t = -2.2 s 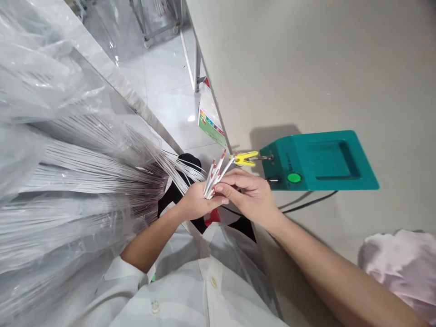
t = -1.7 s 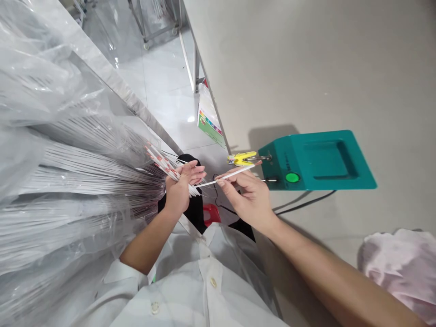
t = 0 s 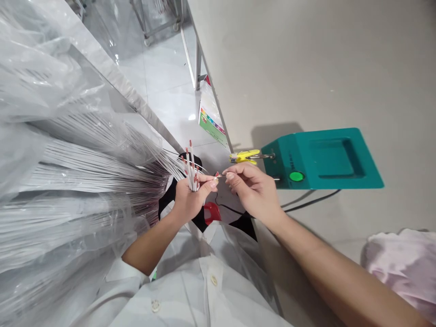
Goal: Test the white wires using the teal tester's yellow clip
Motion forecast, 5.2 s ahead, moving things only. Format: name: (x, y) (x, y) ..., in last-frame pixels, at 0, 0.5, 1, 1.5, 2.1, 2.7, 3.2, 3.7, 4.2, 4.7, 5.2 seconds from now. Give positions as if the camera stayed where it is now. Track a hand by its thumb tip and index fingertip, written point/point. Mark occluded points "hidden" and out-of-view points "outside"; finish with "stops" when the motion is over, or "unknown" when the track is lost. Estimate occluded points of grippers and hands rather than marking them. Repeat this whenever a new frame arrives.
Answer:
bundle of white wires with red tips: (191, 173) (200, 179) (189, 174) (194, 177) (189, 175) (186, 175) (199, 175) (202, 155) (208, 151) (212, 154) (200, 157)
left hand: (217, 180)/(218, 183) (220, 196)/(219, 199) (218, 186)/(220, 191) (217, 185)/(220, 192) (213, 182)/(214, 187) (212, 184)/(213, 183) (218, 189)/(219, 192) (227, 166)/(226, 153) (233, 161)/(231, 148) (232, 164)/(230, 151) (223, 167)/(218, 159)
right hand: (228, 173)/(224, 176) (221, 195)/(217, 196) (218, 182)/(216, 184) (225, 186)/(218, 186) (220, 183)/(217, 178) (227, 177)/(223, 182) (222, 188)/(224, 189) (255, 157)/(254, 162) (251, 158)/(273, 167) (244, 167)/(243, 150) (246, 171)/(242, 158)

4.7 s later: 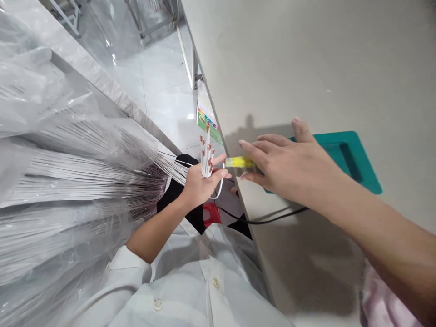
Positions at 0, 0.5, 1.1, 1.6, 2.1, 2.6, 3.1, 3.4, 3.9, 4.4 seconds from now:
bundle of white wires with red tips: (206, 159) (194, 163) (191, 174) (180, 170) (194, 169) (194, 164) (166, 178) (194, 188) (163, 182) (182, 178)
left hand: (227, 169)/(225, 156) (216, 174)/(213, 165) (216, 192)/(213, 195) (205, 184)/(207, 184) (220, 185)/(214, 178) (211, 185)/(213, 186) (182, 189)/(185, 196) (201, 215)/(200, 220) (182, 192)/(185, 198) (204, 192)/(206, 194)
right hand: (238, 173)/(237, 155) (239, 179)/(235, 165) (216, 192)/(217, 187) (232, 190)/(224, 192) (196, 207)/(194, 216) (201, 198)/(199, 209) (203, 200)/(200, 202) (197, 208)/(196, 210) (202, 204)/(204, 206) (204, 202)/(201, 203)

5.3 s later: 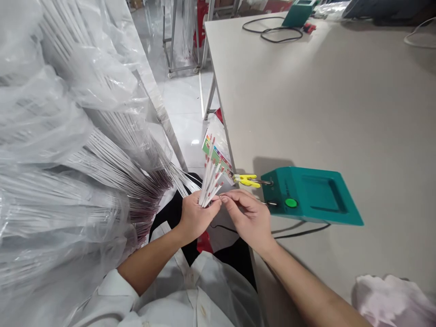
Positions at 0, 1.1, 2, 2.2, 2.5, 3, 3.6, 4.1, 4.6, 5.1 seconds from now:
bundle of white wires with red tips: (209, 184) (189, 177) (188, 177) (188, 178) (188, 178) (200, 184) (197, 177) (212, 163) (219, 165) (216, 166)
left hand: (220, 200)/(220, 203) (221, 199)/(219, 204) (216, 192)/(215, 200) (216, 194)/(216, 201) (218, 195)/(217, 201) (224, 202)/(223, 210) (220, 192)/(217, 181) (236, 179)/(233, 170) (236, 183)/(233, 171) (234, 184)/(233, 172)
right hand: (224, 198)/(220, 199) (222, 201)/(220, 200) (229, 202)/(224, 203) (231, 192)/(225, 191) (228, 195)/(226, 202) (228, 199)/(221, 201) (250, 194)/(244, 189) (258, 181)/(256, 180) (259, 178)/(262, 182) (252, 185)/(245, 170)

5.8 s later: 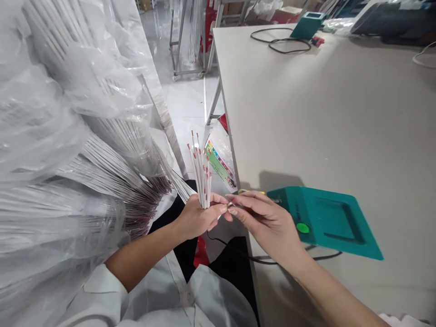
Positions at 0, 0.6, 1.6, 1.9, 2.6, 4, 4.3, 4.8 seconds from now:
bundle of white wires with red tips: (204, 183) (200, 187) (212, 185) (205, 185) (216, 189) (196, 185) (203, 191) (199, 189)
left hand: (228, 205)/(228, 209) (225, 208)/(227, 205) (231, 200)/(234, 200) (229, 201)/(231, 205) (228, 214)/(223, 221) (229, 208)/(227, 213) (230, 211)/(228, 220) (228, 206)/(227, 213)

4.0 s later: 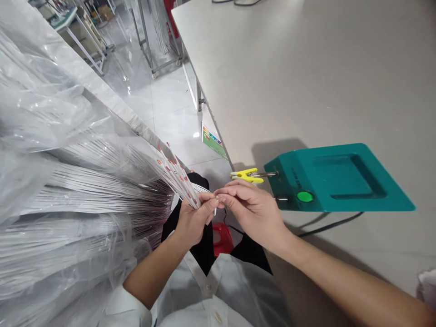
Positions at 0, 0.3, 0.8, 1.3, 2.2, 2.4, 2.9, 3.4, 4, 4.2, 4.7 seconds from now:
bundle of white wires with red tips: (181, 183) (191, 187) (186, 186) (196, 180) (211, 167) (215, 168) (210, 168) (194, 172) (193, 181) (193, 182) (213, 182)
teal tester: (336, 179) (336, 179) (336, 179) (336, 179) (328, 179) (328, 179) (333, 179) (317, 183) stops
left hand: (218, 198)/(220, 203) (220, 201)/(223, 210) (216, 196)/(220, 203) (222, 195)/(222, 194) (231, 183)/(227, 171) (231, 186)/(230, 173) (230, 184)/(229, 173) (217, 187)/(220, 188) (219, 198)/(223, 201) (220, 197)/(221, 193) (229, 210)/(229, 213)
right hand: (221, 193)/(216, 198) (229, 198)/(222, 199) (226, 195)/(220, 195) (263, 169)/(262, 163) (261, 172)/(265, 181) (260, 174)/(266, 183) (254, 183)/(243, 165) (239, 185)/(232, 173) (226, 190)/(218, 188) (236, 186)/(226, 182) (215, 202)/(214, 206)

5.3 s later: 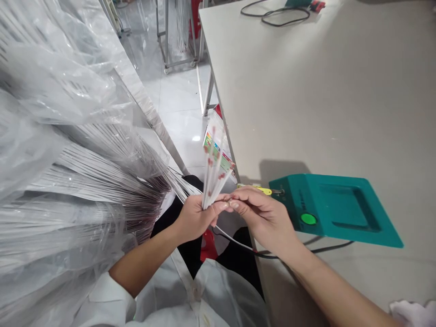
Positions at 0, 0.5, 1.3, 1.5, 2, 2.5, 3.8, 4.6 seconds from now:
bundle of white wires with red tips: (213, 183) (215, 184) (207, 188) (204, 188) (196, 185) (200, 191) (189, 180) (192, 191)
left hand: (226, 199)/(230, 197) (226, 204)/(231, 207) (226, 206)/(229, 213) (226, 211)/(226, 220) (226, 205)/(226, 210) (225, 210)/(226, 219) (217, 200)/(215, 207) (223, 209)/(225, 214)
right hand: (230, 200)/(228, 206) (231, 201)/(227, 202) (234, 204)/(229, 201) (230, 209)/(228, 213) (230, 204)/(227, 202) (230, 206)/(225, 206) (235, 215)/(223, 213) (229, 204)/(225, 207)

